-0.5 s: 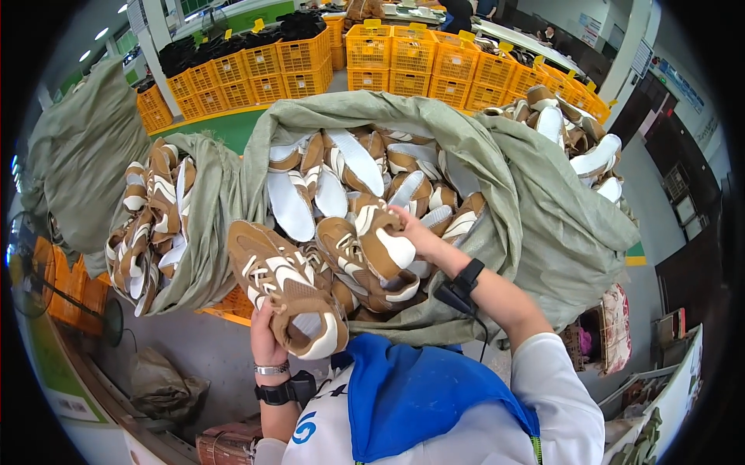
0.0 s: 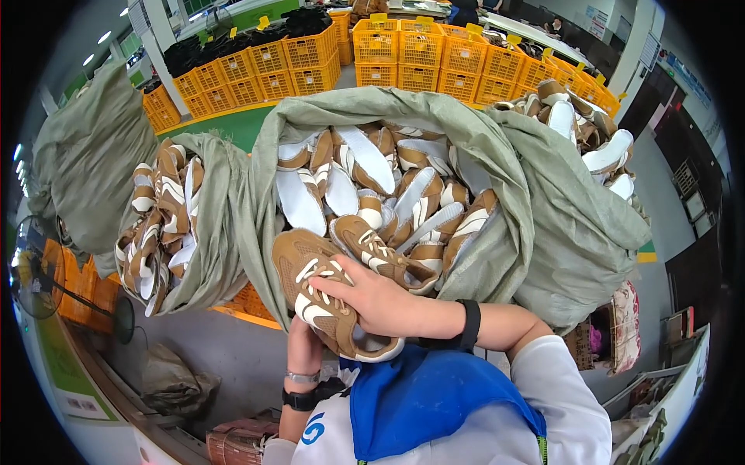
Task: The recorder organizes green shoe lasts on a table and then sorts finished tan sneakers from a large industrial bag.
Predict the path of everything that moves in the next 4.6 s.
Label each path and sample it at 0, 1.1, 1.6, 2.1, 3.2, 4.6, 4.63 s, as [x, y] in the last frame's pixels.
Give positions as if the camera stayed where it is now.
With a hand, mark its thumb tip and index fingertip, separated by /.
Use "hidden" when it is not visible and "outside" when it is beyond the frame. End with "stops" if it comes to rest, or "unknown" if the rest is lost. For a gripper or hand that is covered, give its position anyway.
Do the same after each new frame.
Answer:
bunch of tan sneakers: [329, 296] [251, 334] [351, 284] [358, 297] [291, 336] [259, 341] [262, 341]
tan sneaker with white stripes: hidden [325, 165] [386, 276] [363, 299] hidden hidden hidden
tan sneaker with white stripes: [293, 155] [293, 155] [293, 155] [293, 155] [274, 156] [405, 177] [402, 177]
left hand: [302, 308]/[315, 289] [224, 356]/[237, 340] [300, 289]/[323, 271] [327, 285]/[333, 273] [261, 347]/[268, 335] [217, 341]/[226, 324] [214, 343]/[223, 327]
right hand: [356, 309]/[314, 279] [354, 149]/[343, 134] [344, 237]/[338, 205] [337, 258]/[330, 230] [284, 145]/[287, 162] [468, 185]/[438, 190] [468, 186]/[440, 191]

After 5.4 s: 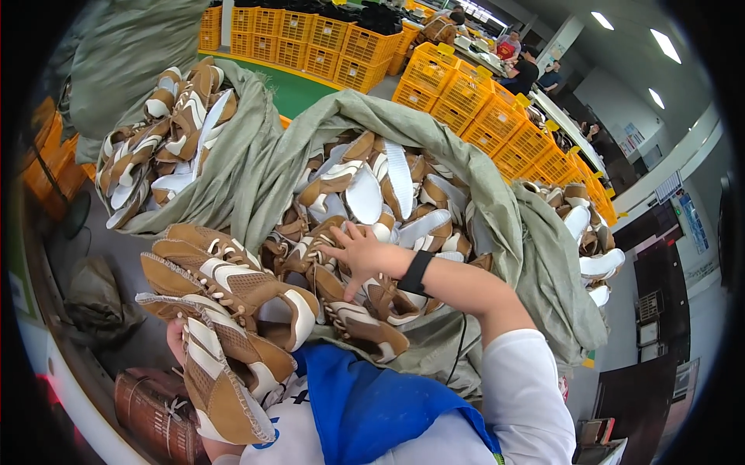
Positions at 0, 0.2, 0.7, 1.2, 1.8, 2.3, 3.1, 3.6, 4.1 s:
bunch of tan sneakers: [227, 325] [223, 330] [227, 328] [224, 337] [225, 340] [226, 335] [232, 331] [235, 329] [205, 344]
tan sneaker with white stripes: [355, 316] [357, 308] [357, 308] [357, 308] [357, 308] [357, 308] [388, 286] [360, 321] [350, 355]
tan sneaker with white stripes: [338, 174] [338, 174] [334, 177] [385, 203] [377, 251] [372, 285] [417, 273] [376, 296] [366, 322]
left hand: [179, 317]/[192, 300] [178, 328]/[189, 308] [180, 324]/[192, 308] [198, 305]/[213, 288] [177, 344]/[191, 325] [177, 340]/[191, 319] [191, 330]/[198, 318] [191, 325]/[202, 314] [172, 343]/[184, 334]
right hand: [352, 298]/[319, 240] [357, 297]/[324, 251] [325, 188]/[333, 170] [380, 183]/[375, 145] [321, 299]/[295, 257] [330, 288]/[322, 243] [385, 264]/[358, 228] [341, 285]/[315, 240] [324, 338]/[297, 322]

